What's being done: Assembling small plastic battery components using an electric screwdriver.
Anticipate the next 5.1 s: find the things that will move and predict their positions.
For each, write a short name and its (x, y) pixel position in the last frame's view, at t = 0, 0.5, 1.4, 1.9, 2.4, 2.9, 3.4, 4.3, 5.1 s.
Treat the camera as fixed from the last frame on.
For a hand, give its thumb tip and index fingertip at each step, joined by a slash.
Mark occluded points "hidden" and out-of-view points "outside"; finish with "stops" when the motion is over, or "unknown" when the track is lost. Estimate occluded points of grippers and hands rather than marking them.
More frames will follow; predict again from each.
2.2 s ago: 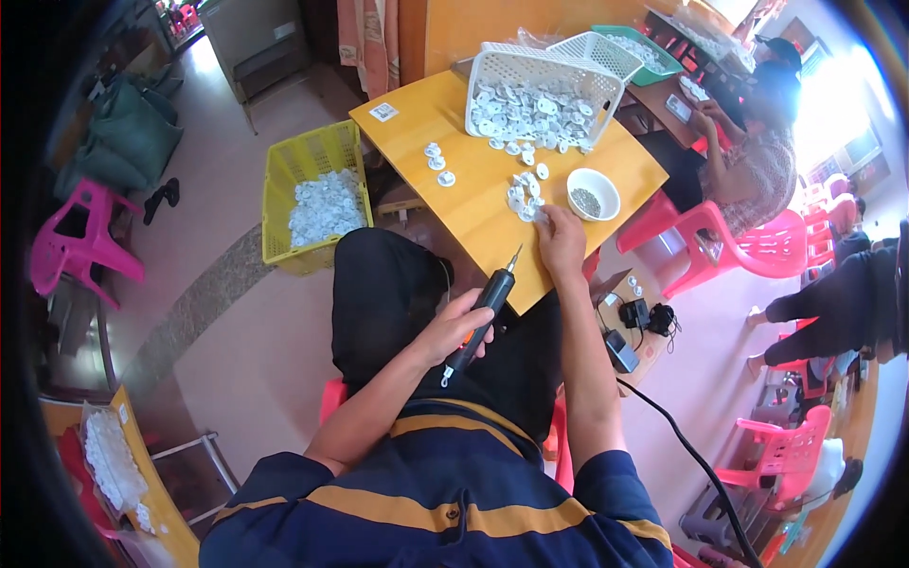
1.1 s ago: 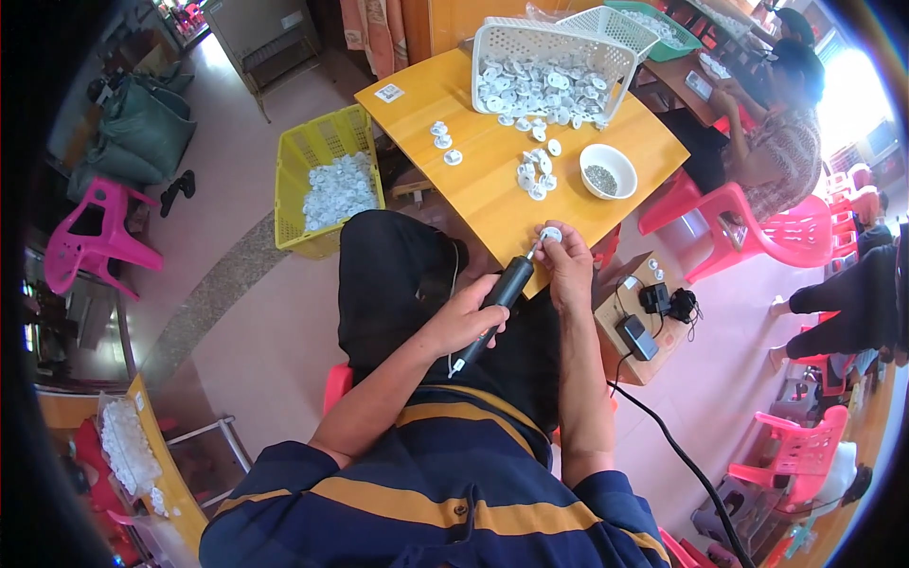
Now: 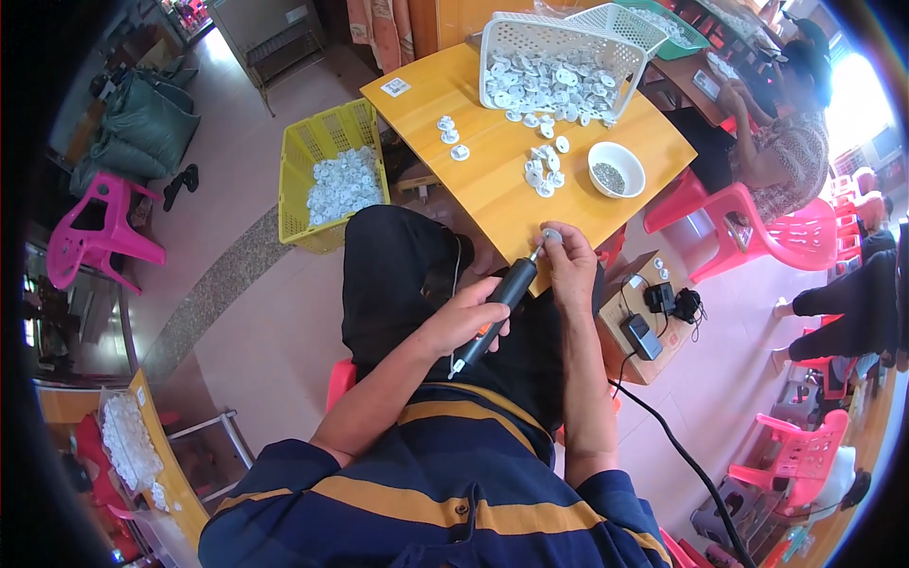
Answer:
black electric screwdriver: (500, 301) (497, 297) (495, 299) (483, 282) (456, 256) (420, 208) (300, 164) (414, 252) (448, 286)
small white round plastic part: (551, 236) (550, 236) (543, 246) (567, 225) (566, 211) (561, 218) stops
left hand: (505, 310)/(515, 298) (501, 302)/(511, 299) (502, 302)/(506, 301) (491, 285)/(497, 279) (460, 266)/(473, 248) (422, 221)/(430, 191) (310, 156)/(308, 155) (422, 270)/(425, 242) (450, 307)/(449, 279)
right hand: (549, 235)/(545, 225) (549, 234)/(545, 225) (541, 238)/(536, 229) (569, 224)/(565, 209) (567, 215)/(568, 199) (520, 255)/(529, 247) (527, 247)/(534, 246) (533, 242)/(545, 244) (528, 250)/(525, 249)

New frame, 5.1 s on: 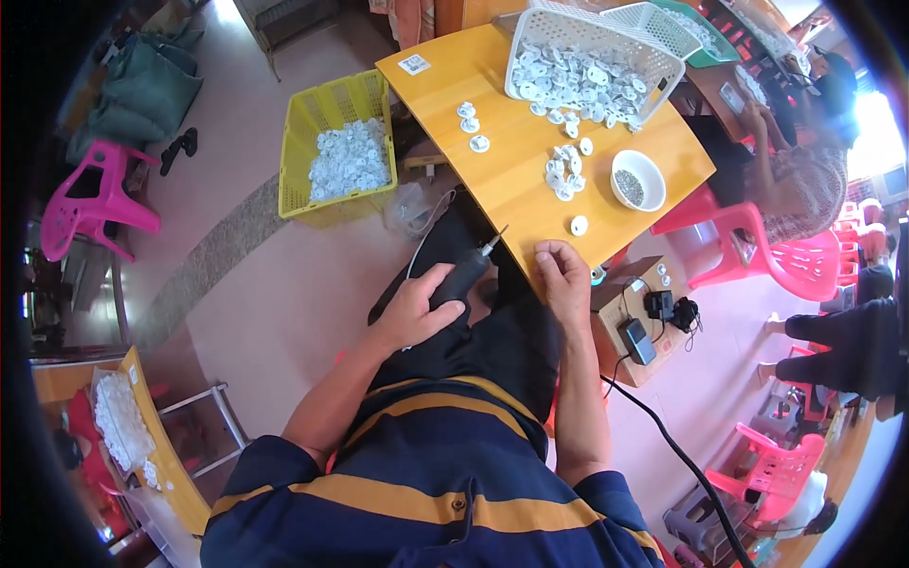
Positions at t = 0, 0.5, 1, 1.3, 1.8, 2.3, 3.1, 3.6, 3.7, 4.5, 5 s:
black electric screwdriver: (457, 284) (477, 294) (483, 295) (483, 299) (493, 301) (498, 294) stops
small white round plastic part: (578, 224) (578, 224) (578, 224) (578, 224) (580, 226) (574, 225) (563, 229) stops
left hand: (458, 306)/(459, 276) (473, 317)/(482, 291) (476, 318)/(482, 293) (472, 321)/(477, 297) (495, 318)/(502, 304) (502, 310)/(505, 300) (509, 306)/(512, 285) (508, 304)/(511, 284) (507, 304)/(510, 284) (507, 300)/(512, 294) (508, 297)/(512, 293)
right hand: (540, 252)/(538, 250) (545, 252)/(548, 245) (548, 258)/(556, 250) (544, 271)/(546, 259) (581, 233)/(580, 219) (573, 226)/(580, 216) (560, 229)/(561, 221) stops

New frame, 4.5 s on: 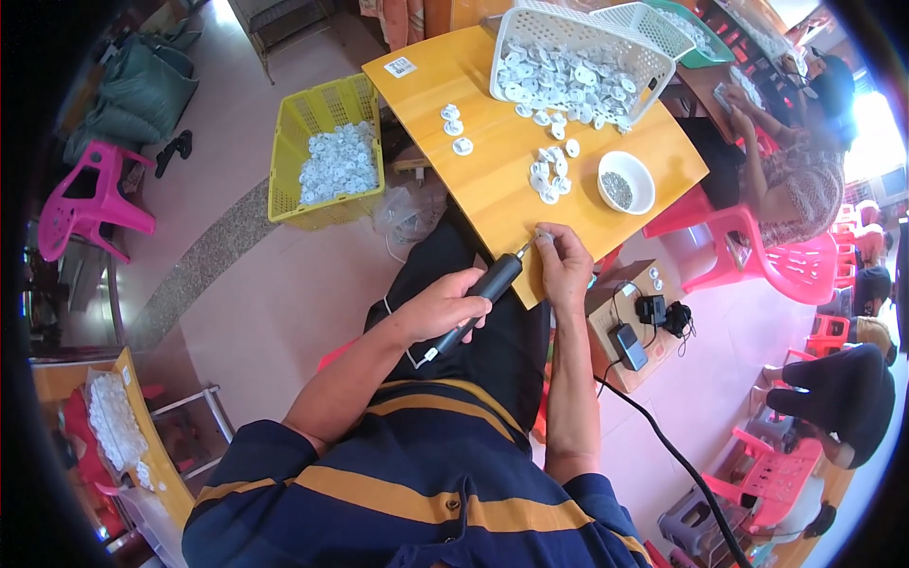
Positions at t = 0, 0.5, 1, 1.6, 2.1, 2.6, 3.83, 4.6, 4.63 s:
black electric screwdriver: (480, 297) (481, 295) (475, 296) (477, 294) (477, 292) (478, 291) (437, 284) (458, 294) (456, 293)
small white round plastic part: (544, 237) (544, 236) (545, 235) (544, 234) (544, 234) (545, 234) (494, 198) (487, 165) (487, 165)
left hand: (489, 306)/(495, 301) (490, 303)/(494, 299) (483, 288)/(491, 295) (488, 289)/(490, 294) (486, 289)/(492, 291) (488, 286)/(490, 292) (439, 277)/(464, 275) (461, 292)/(468, 293) (461, 293)/(468, 293)

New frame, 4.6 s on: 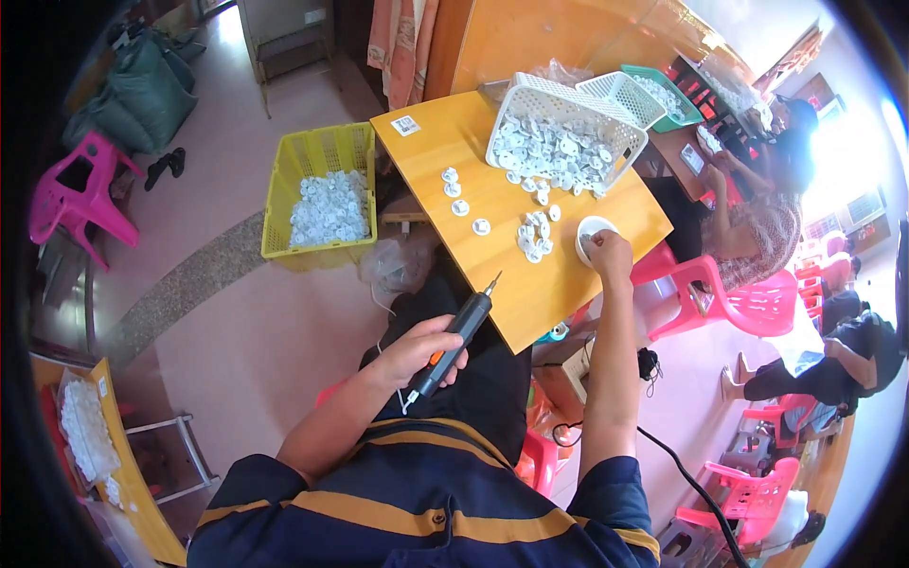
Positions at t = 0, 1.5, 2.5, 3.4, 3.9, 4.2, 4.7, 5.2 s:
small white round plastic part: hidden hidden (533, 255) (534, 252) (533, 247) (528, 260) (517, 265) (511, 267)
left hand: (459, 338)/(464, 339) (472, 351)/(477, 351) (471, 352)/(477, 350) (468, 344)/(466, 335) stops
right hand: (590, 242)/(594, 242) (522, 287)/(525, 281) (523, 285)/(528, 280) (535, 252)/(542, 243) (526, 244)/(535, 238) (528, 260)/(530, 252) (515, 265)/(513, 257) (509, 266)/(511, 254)

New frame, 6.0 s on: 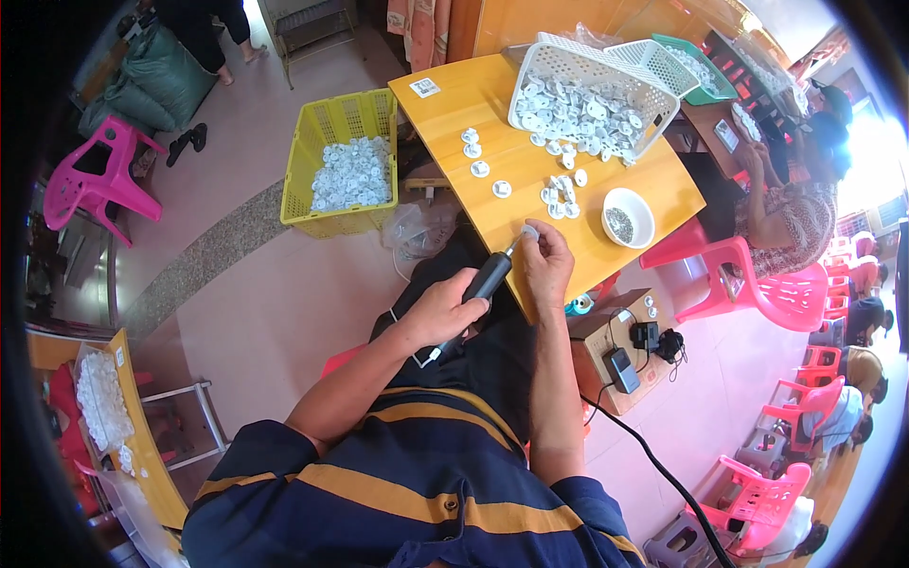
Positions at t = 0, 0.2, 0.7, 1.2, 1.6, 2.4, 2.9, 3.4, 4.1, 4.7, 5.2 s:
black electric screwdriver: (474, 295) (474, 295) (472, 295) (470, 296) (469, 297) (468, 294) (467, 291) (468, 290) (474, 303) (444, 290) (440, 295)
small white round plastic part: (530, 233) (530, 233) (528, 233) (525, 235) (523, 236) (523, 234) (522, 233) (524, 233) (536, 235) (504, 203) (497, 173)
left hand: (485, 303)/(482, 293) (484, 304)/(480, 294) (482, 303)/(480, 294) (479, 304)/(479, 297) (480, 301)/(485, 297) (480, 295)/(482, 293) (478, 295)/(481, 291) (480, 294)/(482, 289) (486, 294)/(491, 297) (452, 281)/(462, 275) (446, 284)/(458, 277)
right hand: (527, 234)/(529, 224) (527, 235)/(529, 225) (526, 236)/(528, 226) (524, 237)/(525, 227) (522, 239)/(522, 228) (523, 238)/(523, 228) (522, 237)/(522, 227) (524, 237)/(524, 227) (538, 234)/(538, 225) (506, 218)/(503, 207) (541, 195)/(543, 171)

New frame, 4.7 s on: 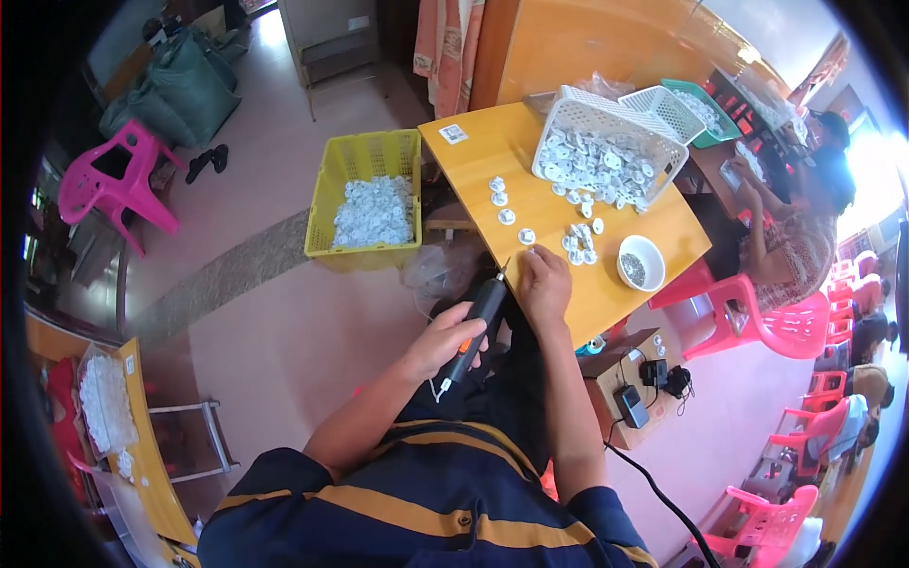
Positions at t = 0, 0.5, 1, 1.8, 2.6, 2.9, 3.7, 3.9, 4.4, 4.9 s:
black electric screwdriver: (473, 331) (469, 335) (483, 336) (496, 340) (500, 347) (498, 347) (494, 341) (490, 340) (496, 340) (497, 336)
small white round plastic part: (530, 251) (524, 223) stops
left hand: (482, 323)/(490, 318) (476, 326)/(486, 319) (492, 334)/(498, 332) (507, 339)/(511, 338) (510, 350)/(515, 343) (508, 351)/(512, 342) (500, 349)/(507, 339) (496, 349)/(501, 337) (503, 347)/(510, 342) (502, 345)/(508, 341)
right hand: (529, 264)/(527, 254) (563, 243)/(565, 221) (628, 258)/(632, 258) (612, 265)/(616, 262) (557, 284)/(558, 278) (554, 286)/(555, 279) (556, 287)/(556, 280) (553, 288)/(553, 280) (571, 269)/(576, 261) (574, 262)/(581, 249)

